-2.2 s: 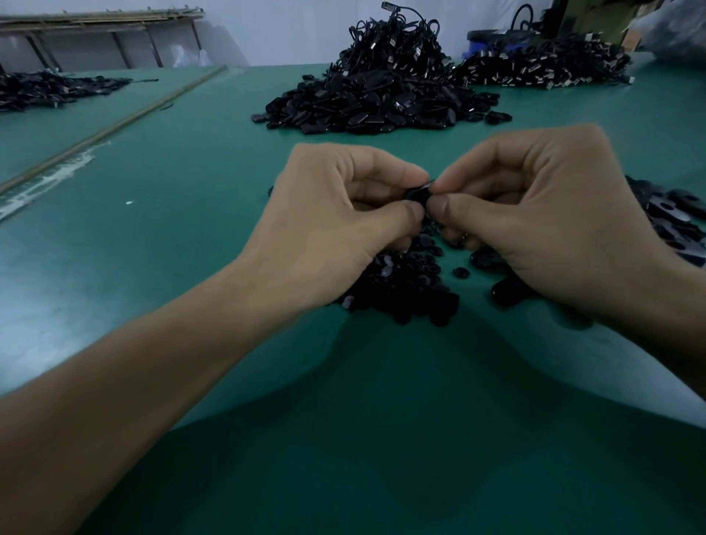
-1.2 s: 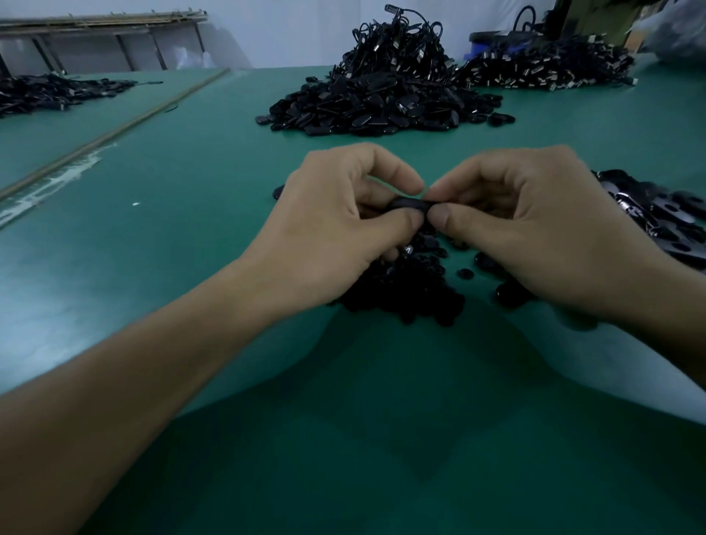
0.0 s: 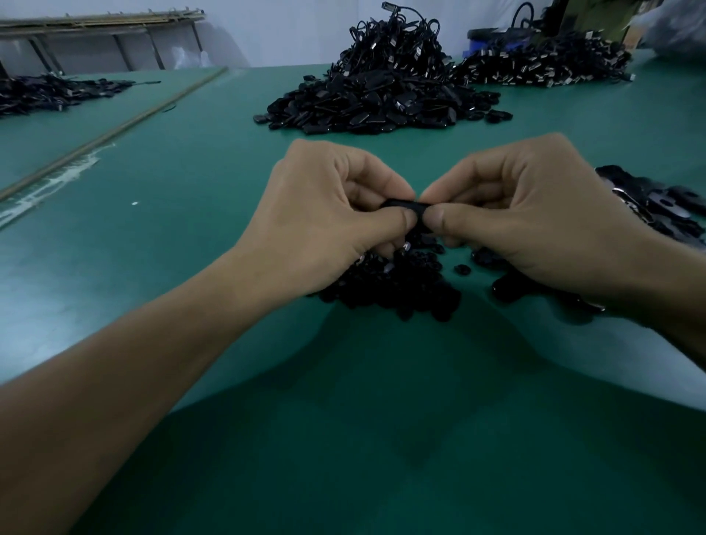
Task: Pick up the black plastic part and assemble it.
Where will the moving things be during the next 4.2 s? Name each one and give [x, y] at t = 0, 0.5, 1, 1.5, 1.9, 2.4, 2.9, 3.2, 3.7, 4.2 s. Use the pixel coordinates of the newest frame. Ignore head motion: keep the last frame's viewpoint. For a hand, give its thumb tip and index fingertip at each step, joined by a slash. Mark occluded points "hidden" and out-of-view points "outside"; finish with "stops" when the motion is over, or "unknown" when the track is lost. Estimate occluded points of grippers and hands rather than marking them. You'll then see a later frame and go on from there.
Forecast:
black oval plastic shell: [404, 208] [286, 178] [289, 187] hidden hidden hidden hidden hidden hidden hidden
black oval plastic shell: hidden hidden hidden hidden [472, 169] [436, 188] [415, 195] [413, 198] [405, 178] [394, 179]
left hand: [406, 221]/[406, 206] [290, 176]/[281, 162] [295, 184]/[284, 174] [364, 191]/[368, 191] [400, 193]/[392, 196] [418, 199]/[420, 203] [401, 198]/[401, 186] [399, 183]/[404, 176] [408, 204]/[421, 141] [394, 201]/[402, 170]
right hand: [426, 212]/[419, 210] [465, 223]/[468, 207] [465, 210]/[471, 218] [460, 210]/[449, 210] [479, 153]/[482, 165] [423, 200]/[409, 183] [424, 207]/[426, 192] [424, 203]/[428, 197] [428, 213]/[426, 212] [424, 266]/[427, 268]

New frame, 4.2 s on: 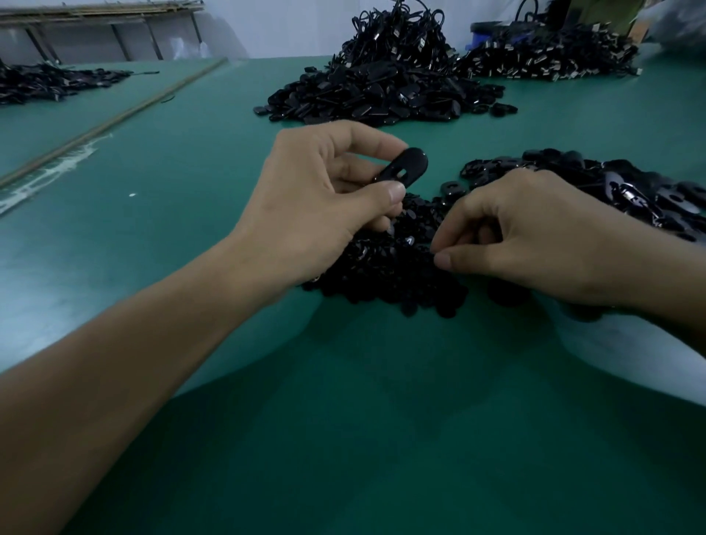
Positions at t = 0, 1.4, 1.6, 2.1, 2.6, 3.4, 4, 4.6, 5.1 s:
black oval plastic shell: [400, 171] [405, 184] [407, 184] [409, 187] [413, 200] [415, 203] [424, 209] [399, 211] [408, 196]
small round black button: hidden [442, 181] [442, 178] [446, 178] [443, 196] [431, 200] hidden hidden hidden
left hand: [400, 194]/[409, 161] [386, 190]/[395, 177] [387, 190]/[396, 177] [390, 191]/[400, 178] [396, 204]/[407, 194] [415, 222]/[416, 202] [425, 221]/[439, 200] [406, 224]/[421, 202] [422, 218]/[422, 192]
right hand: [429, 261]/[433, 263] [439, 184]/[439, 177] [453, 191]/[437, 180] [448, 185]/[442, 171] [443, 194]/[439, 185] [432, 198]/[431, 195] [427, 209]/[461, 203] [423, 227]/[425, 207] [418, 211]/[422, 189]

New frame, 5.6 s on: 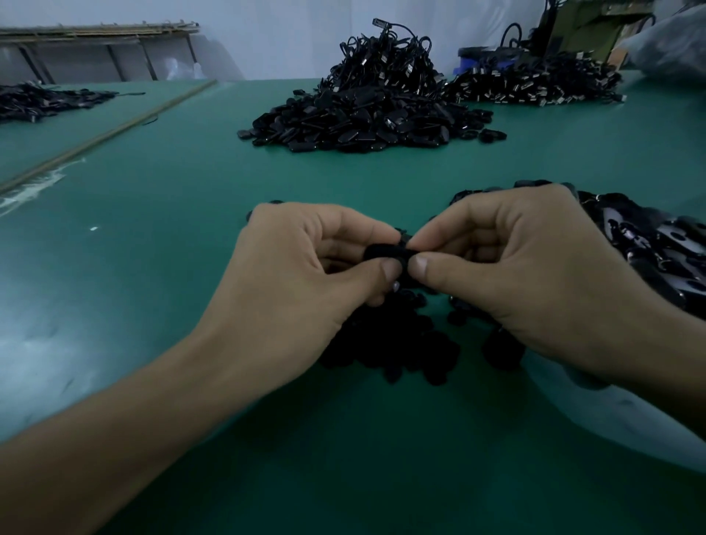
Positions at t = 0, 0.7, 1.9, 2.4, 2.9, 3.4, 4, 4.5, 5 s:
black oval plastic shell: hidden hidden [439, 228] [390, 245] [404, 237] [375, 223] [378, 235] [393, 244] [396, 247]
small round black button: hidden hidden hidden hidden hidden hidden [442, 241] [422, 242] [414, 243]
left hand: [402, 272]/[408, 249] [392, 254]/[395, 237] [335, 171]/[323, 210] [401, 260]/[395, 235] [391, 243]/[381, 232] [359, 226]/[366, 217] [364, 239]/[373, 228] [387, 261]/[396, 240] [394, 260]/[405, 235]
right hand: [411, 267]/[409, 263] [407, 249]/[400, 242] [430, 239]/[436, 230] [418, 267]/[413, 244] [423, 243]/[430, 234] [424, 302]/[421, 310] [435, 253]/[444, 254] [413, 256]/[421, 240] [413, 247]/[413, 242]

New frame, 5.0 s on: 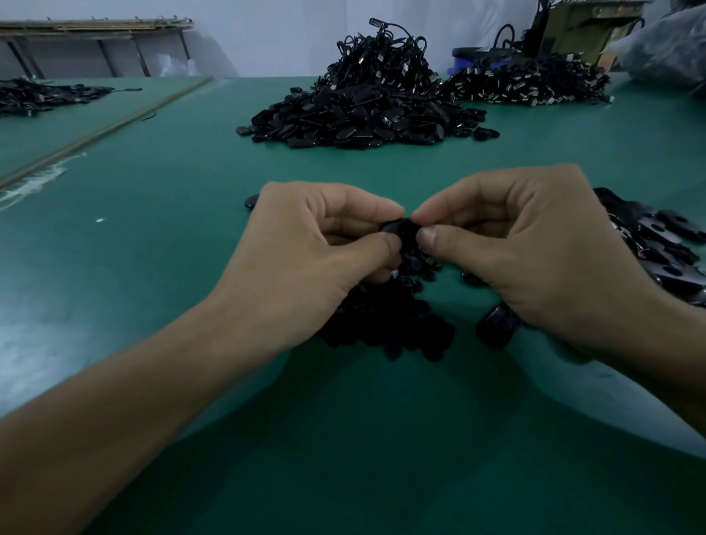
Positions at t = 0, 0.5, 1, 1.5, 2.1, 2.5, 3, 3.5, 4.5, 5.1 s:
black oval plastic shell: [398, 232] [394, 237] [377, 239] [389, 230] [394, 234] [355, 209] [278, 202] [274, 199] hidden hidden
black oval plastic shell: hidden hidden hidden hidden hidden [451, 248] [451, 248] [447, 247] [401, 228] [375, 216]
left hand: [395, 245]/[407, 220] [403, 252]/[418, 230] [392, 250]/[401, 233] [393, 245]/[397, 224] [398, 248]/[405, 233] [349, 215]/[347, 195] [280, 198]/[273, 190] [288, 188]/[283, 190] [389, 223]/[392, 217] [362, 215]/[367, 209]
right hand: [414, 232]/[414, 227] [406, 244]/[439, 219] [395, 247]/[409, 240] [403, 242]/[413, 238] [410, 245]/[416, 243] [442, 200]/[422, 191] [438, 251]/[452, 249] [453, 251]/[458, 263] [418, 230]/[407, 216] [414, 278]/[412, 276]

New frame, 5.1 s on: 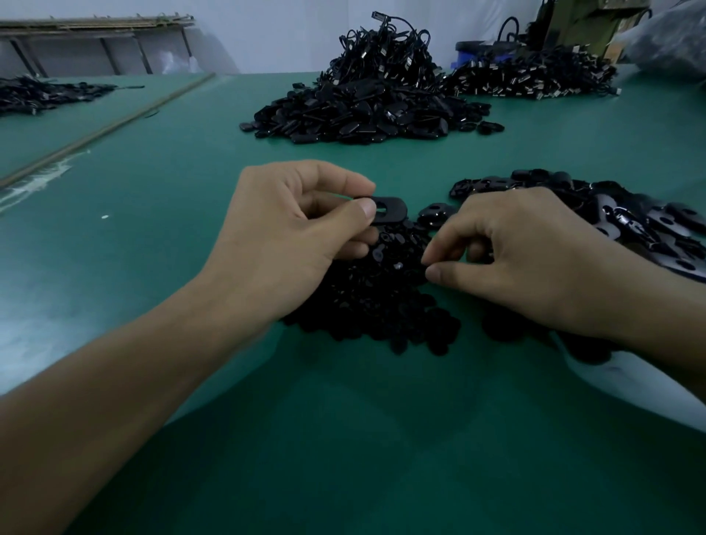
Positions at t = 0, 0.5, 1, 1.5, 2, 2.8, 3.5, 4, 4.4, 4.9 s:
black oval plastic shell: [381, 210] [385, 223] [387, 226] [399, 219] [402, 219] [384, 226] [398, 223] [402, 229] [398, 229] [275, 182]
left hand: [367, 209]/[372, 202] [376, 221]/[375, 205] [379, 231]/[381, 217] [393, 232]/[395, 214] [402, 233]/[406, 209] [400, 231]/[411, 209] [402, 242]/[403, 214] [409, 247]/[420, 223] [404, 241]/[410, 226] [266, 195]/[270, 165]
right hand: [420, 272]/[418, 271] [429, 233]/[426, 253] [427, 227]/[426, 224] [417, 220]/[418, 217] [416, 219]/[420, 217] [415, 237]/[420, 226] [409, 239]/[416, 228] [415, 243]/[423, 236] [410, 234]/[415, 231] [455, 224]/[438, 212]

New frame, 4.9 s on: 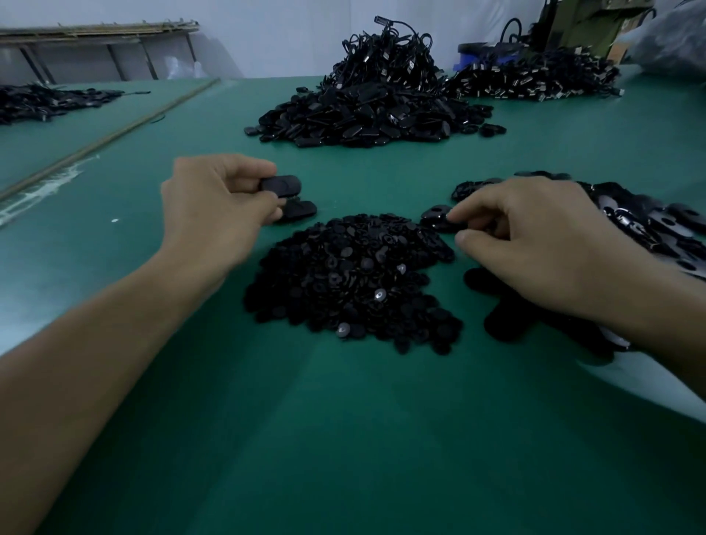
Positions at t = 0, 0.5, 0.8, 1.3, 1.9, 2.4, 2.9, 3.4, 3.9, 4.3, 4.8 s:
black oval plastic shell: [443, 223] [440, 222] [425, 213] [406, 219] [396, 215] [388, 195] [388, 208] [385, 227] [389, 222] stops
small round black button: hidden hidden hidden hidden hidden hidden hidden hidden [428, 204] [414, 218] hidden
left hand: [271, 199]/[275, 170] [284, 195]/[274, 177] [310, 184]/[313, 172] [390, 216]/[399, 207] [397, 212]/[398, 181] [378, 204]/[404, 188] [378, 213]/[397, 187] [380, 226]/[392, 214] [384, 219]/[397, 201] [403, 230]/[417, 207] [404, 226]/[420, 202]
right hand: [456, 226]/[440, 214] [452, 220]/[446, 229] [435, 213]/[423, 212] [423, 216]/[413, 205] [408, 229]/[408, 227] [424, 247]/[417, 249] [416, 258]/[422, 263] [436, 217]/[406, 222] [423, 207]/[426, 203] [412, 224]/[414, 214] [407, 226]/[407, 224]

